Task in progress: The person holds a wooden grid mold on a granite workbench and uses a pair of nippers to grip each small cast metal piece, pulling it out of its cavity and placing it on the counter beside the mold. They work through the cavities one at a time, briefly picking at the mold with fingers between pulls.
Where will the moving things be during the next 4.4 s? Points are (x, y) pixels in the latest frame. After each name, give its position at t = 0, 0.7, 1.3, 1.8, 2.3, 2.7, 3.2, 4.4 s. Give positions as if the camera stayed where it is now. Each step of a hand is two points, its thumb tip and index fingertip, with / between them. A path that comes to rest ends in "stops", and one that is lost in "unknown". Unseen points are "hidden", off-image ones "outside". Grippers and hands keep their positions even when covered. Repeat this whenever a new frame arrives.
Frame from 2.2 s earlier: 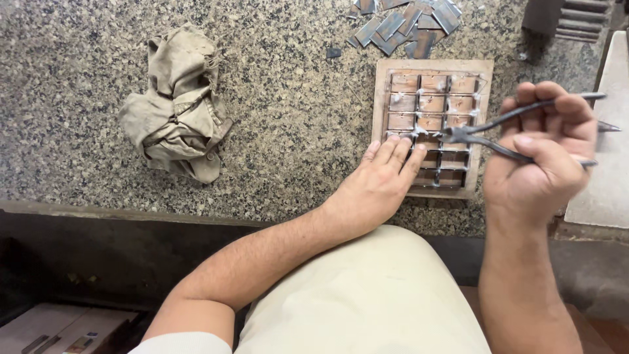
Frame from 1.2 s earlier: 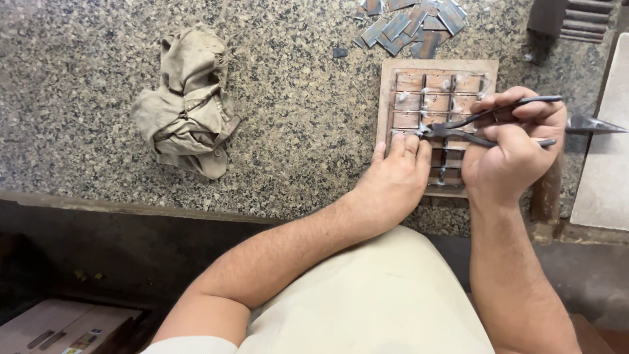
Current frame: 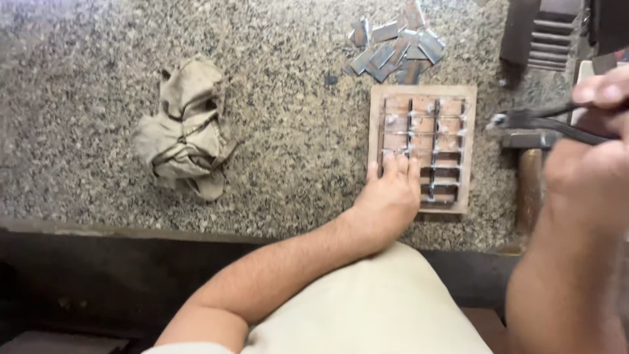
dark steel nippers: (545, 120) (496, 148) (474, 150) (580, 113) (527, 99) (511, 159) (511, 165) (502, 158)
small metal plate: hidden hidden (433, 151) (522, 115) (380, 94) (379, 90) hidden hidden
left hand: (400, 200)/(409, 160) (405, 192)/(413, 151) (406, 191)/(408, 152) (402, 191)/(409, 151) (391, 188)/(399, 154) (386, 117)/(376, 110) (380, 86)/(378, 78) (396, 77)/(389, 81)
right hand: (566, 115)/(596, 103) (527, 146)/(559, 116) (485, 146)/(488, 136) (618, 116)/outside (568, 100)/(607, 57) (543, 159)/(567, 129) (542, 164)/(563, 138) (534, 156)/(554, 128)

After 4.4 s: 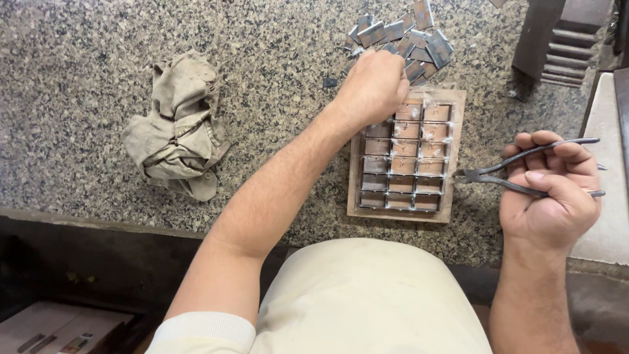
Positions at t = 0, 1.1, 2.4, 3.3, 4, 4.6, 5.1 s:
dark steel nippers: (504, 174) (498, 176) (394, 108) (401, 98) (526, 155) (504, 191) (488, 204)
thin beige string: hidden hidden (367, 89) hidden (262, 30) (249, 52) (249, 52)
left hand: (401, 79)/(394, 83) (366, 58)/(359, 63) (373, 62)/(368, 52) (280, 20)/(284, 21) (268, 47)/(242, 15) (323, 158)/(319, 144) (347, 196)/(327, 144)
right hand: (539, 175)/(562, 148) (535, 177)/(557, 154) (409, 104)/(411, 94) (427, 84)/(427, 69) (562, 159)/(577, 150) (540, 195)/(559, 190) (521, 209)/(533, 204)

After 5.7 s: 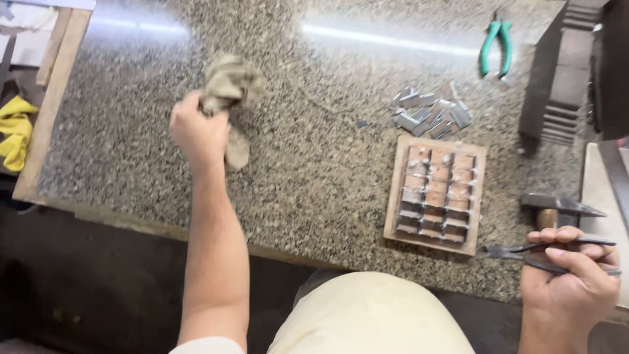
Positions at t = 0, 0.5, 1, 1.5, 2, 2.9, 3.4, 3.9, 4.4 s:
dark steel nippers: (531, 254) (513, 238) (491, 221) (445, 199) (434, 191) (525, 181) (498, 166) (465, 199) (462, 197)
left hand: (223, 101)/(209, 92) (421, 144)/(425, 104) (407, 250)/(409, 203) (401, 244)/(415, 220) (398, 242)/(417, 223) (401, 248)/(418, 226) (404, 254)/(419, 221) (411, 243)/(427, 226) (412, 248)/(426, 229)
right hand: (555, 255)/(581, 259) (551, 243)/(570, 244) (517, 227)/(539, 217) (463, 201)/(480, 190) (450, 190)/(464, 173) (548, 191)/(562, 179) (523, 172)/(553, 144) (480, 200)/(500, 184) (479, 194)/(497, 175)

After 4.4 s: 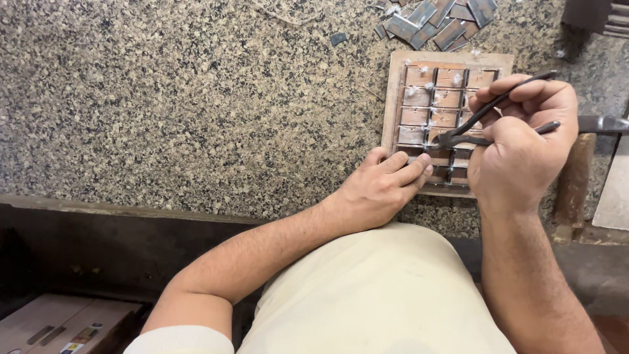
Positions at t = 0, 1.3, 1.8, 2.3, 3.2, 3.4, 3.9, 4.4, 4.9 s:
dark steel nippers: (474, 128) hidden (581, 52) (521, 139) (505, 148) (543, 150) (608, 45) (516, 148) (496, 148)
small metal plate: hidden hidden hidden hidden (456, 151) (496, 144) outside hidden hidden
left hand: (409, 192)/(426, 169) (407, 202)/(424, 171) (406, 199)/(427, 169) (424, 216)/(445, 160) (435, 203)/(444, 165) (438, 202)/(445, 165) (434, 202)/(446, 162) stops
right hand: (496, 122)/(526, 93) (576, 155)/(605, 138) (621, 86)/outside (545, 138)/(585, 113) (528, 138)/(548, 146) (586, 140)/(610, 150) (616, 78)/outside (550, 153)/(597, 128) (516, 142)/(523, 138)

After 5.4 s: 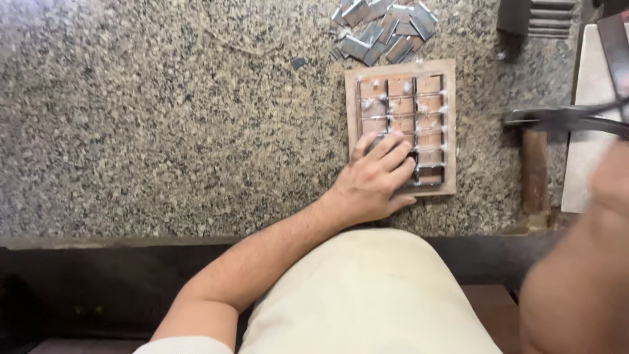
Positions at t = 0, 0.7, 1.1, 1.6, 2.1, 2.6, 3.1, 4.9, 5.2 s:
dark steel nippers: (449, 146) (446, 142) (439, 147) (416, 145) (440, 113) (467, 79) (418, 143) hidden (445, 82)
small shiny metal plate: hidden hidden (379, 152) (378, 153) (380, 118) (383, 82) (362, 54) stops
small dark metal plate: hidden hidden hidden hidden hidden hidden (379, 144) hidden (410, 110)
left hand: (409, 204)/(412, 164) (394, 201)/(398, 170) (384, 190)/(396, 160) (391, 191)/(393, 169) (394, 192)/(396, 169) (371, 193)/(382, 167) (373, 197)/(379, 175) (377, 194)/(382, 185) (369, 193)/(379, 176)

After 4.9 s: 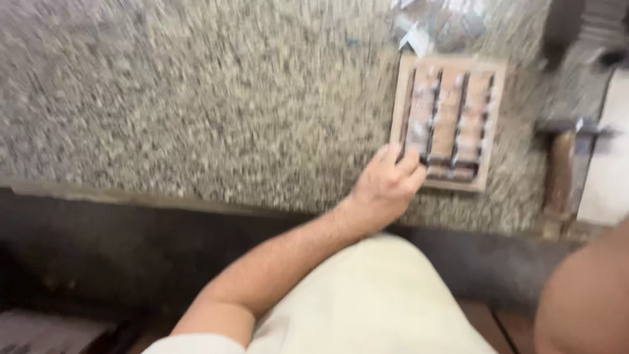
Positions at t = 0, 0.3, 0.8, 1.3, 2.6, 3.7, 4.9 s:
dark steel nippers: hidden (513, 70) (525, 122) (533, 160) (499, 159) (487, 159) (436, 122)
small dark metal plate: hidden (458, 102) (321, 29) stops
left hand: (409, 182)/(416, 174) (401, 180)/(415, 164) (412, 159)/(416, 129) (411, 160)/(412, 137) (388, 135)/(389, 135) (345, 114)/(338, 118) (400, 188)/(403, 133)
right hand: (610, 94)/outside (551, 49)/(578, 24) (559, 129)/(600, 99) (562, 172)/(600, 147) (526, 171)/(553, 148) (518, 166)/(540, 144) (448, 125)/(463, 97)

